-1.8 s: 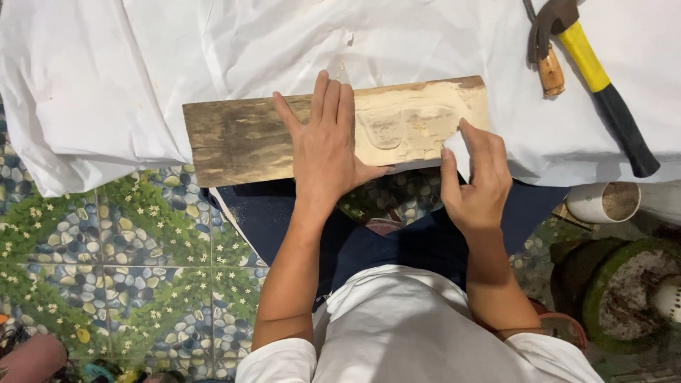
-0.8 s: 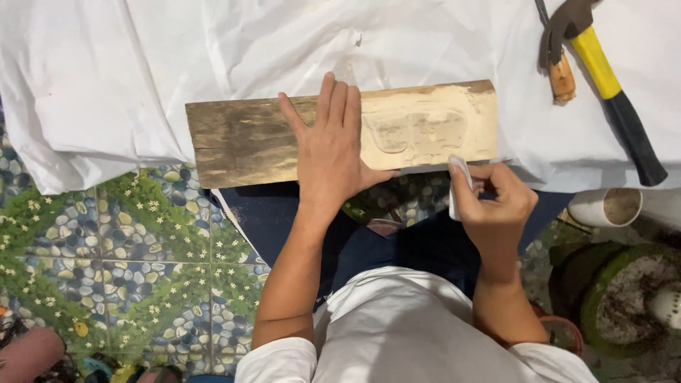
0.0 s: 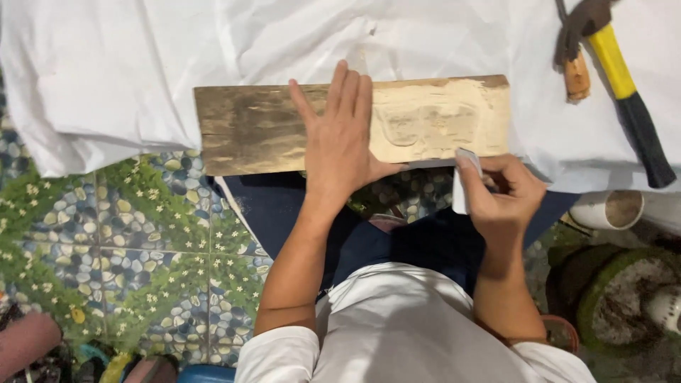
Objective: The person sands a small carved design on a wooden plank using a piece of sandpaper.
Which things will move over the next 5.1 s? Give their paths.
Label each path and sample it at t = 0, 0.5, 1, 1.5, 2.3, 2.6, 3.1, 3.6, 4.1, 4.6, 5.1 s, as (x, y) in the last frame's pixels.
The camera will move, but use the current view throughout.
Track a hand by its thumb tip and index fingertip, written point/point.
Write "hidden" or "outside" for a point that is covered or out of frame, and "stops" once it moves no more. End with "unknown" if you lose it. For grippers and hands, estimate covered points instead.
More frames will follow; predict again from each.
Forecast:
folded piece of sandpaper: (464, 180) (452, 174) (443, 192) (450, 173) (444, 192) (443, 173) (442, 192) (436, 180) (423, 197) (425, 142) (427, 156)
right hand: (462, 160)/(472, 169) (455, 157)/(467, 174) (447, 167)/(458, 184) (456, 153)/(468, 172) (448, 172)/(459, 186) (448, 156)/(457, 173) (448, 172)/(457, 183) (435, 156)/(446, 168) (423, 167)/(437, 184) (424, 126)/(435, 128) (424, 157)/(425, 141)

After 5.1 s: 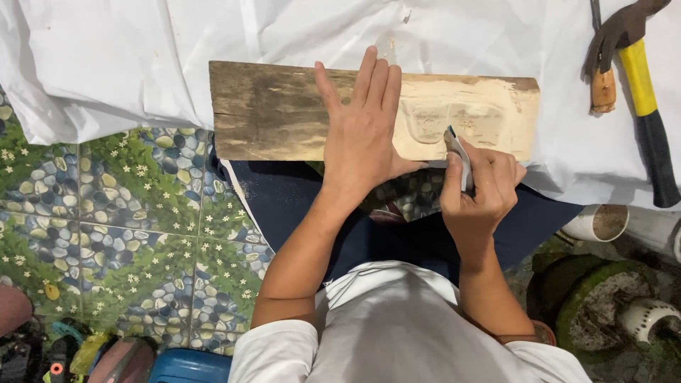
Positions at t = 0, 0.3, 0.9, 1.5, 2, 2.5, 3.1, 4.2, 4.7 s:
folded piece of sandpaper: (459, 155) (454, 155) (457, 131) (459, 146) (463, 135) (457, 147) (453, 143) (454, 148) (459, 124)
left hand: (424, 161)/(391, 66) (424, 161)/(392, 65) (427, 161)/(389, 66) (427, 158)/(391, 66) (430, 156)/(392, 67) (427, 156)/(391, 65) (437, 152)/(388, 62) (432, 150)/(389, 61) (437, 145)/(387, 62)
right hand: (454, 155)/(459, 139) (450, 152)/(459, 157) (459, 138)/(462, 136) (461, 151)/(465, 134) (457, 148)/(464, 131) (456, 154)/(460, 138) (455, 154)/(458, 137) (460, 152)/(460, 139) (463, 147)/(464, 127)

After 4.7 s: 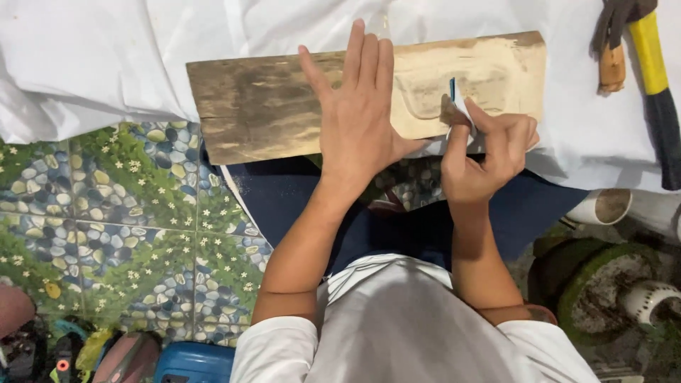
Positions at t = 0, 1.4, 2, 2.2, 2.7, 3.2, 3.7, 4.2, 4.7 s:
folded piece of sandpaper: (460, 104) (485, 104) (514, 111) (507, 112) (509, 111) (542, 72) (512, 75) (469, 78) (443, 81)
right hand: (463, 128)/(464, 107) (484, 119)/(490, 99) (504, 116)/(513, 117) (499, 123)/(504, 108) (498, 116)/(511, 103) (534, 84)/(534, 82) (511, 81)/(516, 70) (491, 86)/(487, 71) (464, 81)/(462, 68)

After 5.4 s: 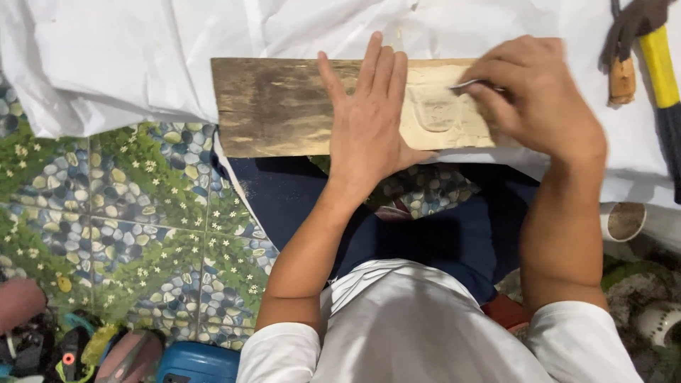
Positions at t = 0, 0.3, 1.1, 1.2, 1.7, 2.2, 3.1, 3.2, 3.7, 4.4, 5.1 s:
carved wooden plank: (385, 104) (383, 104) (380, 101) (383, 100) (381, 100) (381, 106) (382, 107) (383, 106) (391, 93) (399, 90) (397, 63)
folded piece of sandpaper: (468, 85) (482, 82) (533, 92) (541, 96) (532, 92) (527, 88) (547, 111) (568, 115) (598, 80) stops
left hand: (437, 146)/(396, 52) (441, 142)/(393, 52) (433, 145)/(399, 47) (434, 144)/(399, 46) (435, 146)/(399, 46) (430, 144)/(406, 59) (432, 152)/(412, 52) (431, 153)/(407, 55) (353, 143)/(346, 41) (327, 133)/(356, 52) (357, 125)/(336, 6)
right hand: (473, 93)/(469, 83) (489, 91)/(483, 80) (530, 101)/(535, 82) (536, 105)/(546, 90) (524, 96)/(526, 79) (526, 96)/(523, 78) (543, 118)/(540, 101) (566, 118)/(566, 101) (518, 167)/(588, 110) (537, 130)/(563, 94) (579, 100)/(670, 36)

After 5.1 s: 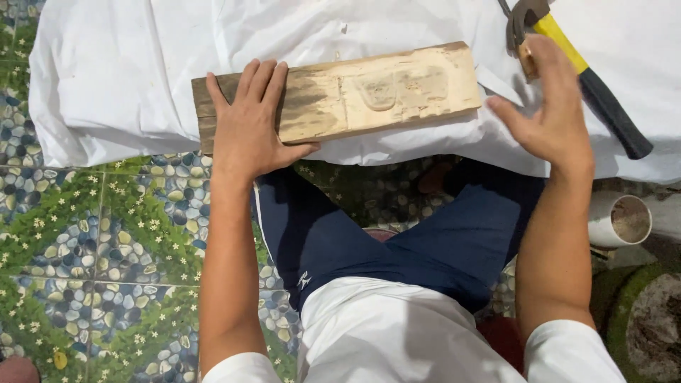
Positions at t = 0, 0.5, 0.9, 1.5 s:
claw hammer with yellow and black handle: (577, 66) (577, 66) (577, 56) (572, 92)
right hand: (491, 101)/(529, 39) (544, 73)/(570, 50) (508, 65)/(535, 33) (563, 41)/(580, 36)

